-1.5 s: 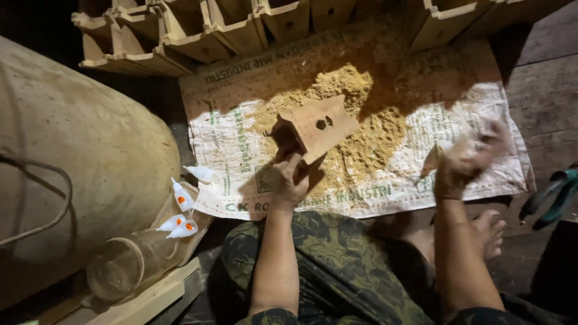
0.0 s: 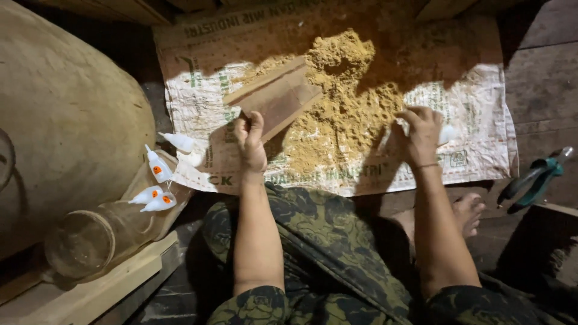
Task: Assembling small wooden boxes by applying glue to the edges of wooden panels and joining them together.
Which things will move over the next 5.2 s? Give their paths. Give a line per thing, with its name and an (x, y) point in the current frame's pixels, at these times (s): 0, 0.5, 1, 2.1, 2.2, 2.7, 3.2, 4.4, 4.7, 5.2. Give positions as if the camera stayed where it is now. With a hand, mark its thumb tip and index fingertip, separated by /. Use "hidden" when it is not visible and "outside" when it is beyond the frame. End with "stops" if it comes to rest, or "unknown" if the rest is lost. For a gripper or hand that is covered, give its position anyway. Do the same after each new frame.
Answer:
small wooden box: (275, 99) (285, 104) (303, 115) (308, 123) (305, 121) (299, 118) (307, 121) stops
left hand: (256, 115)/(260, 112) (268, 112)/(272, 127) (280, 113)/(282, 130) (283, 120)/(286, 136) (280, 116)/(285, 133) (273, 113)/(275, 132) (283, 119)/(283, 138) (281, 118)/(282, 135) (279, 117)/(281, 135) (285, 118)/(286, 136)
right hand: (395, 127)/(395, 118) (350, 88)/(351, 82) (347, 133)/(349, 125) (336, 143)/(344, 130) (334, 135)/(343, 126) (353, 119)/(356, 120) (335, 145)/(340, 134) (333, 139)/(343, 126) (344, 126)/(349, 116) (324, 142)/(341, 122)

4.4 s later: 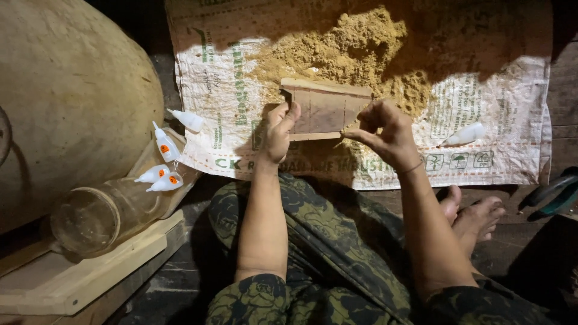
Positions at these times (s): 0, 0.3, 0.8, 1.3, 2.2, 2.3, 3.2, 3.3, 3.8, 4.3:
left hand: (297, 105)/(296, 123) (295, 104)/(295, 123) (301, 105)/(301, 125) (295, 102)/(298, 122) (302, 104)/(305, 123) (300, 103)/(306, 119) (291, 119)/(290, 100) (294, 121)/(294, 105) (292, 112)/(302, 103) (301, 116)/(300, 98)
right hand: (351, 131)/(363, 118) (365, 118)/(372, 108) (341, 134)/(362, 113) (369, 121)/(380, 106) (320, 133)/(351, 98) (323, 134)/(351, 97) (367, 111)/(372, 117) (346, 123)/(353, 126) (331, 121)/(355, 105) (328, 116)/(353, 100)

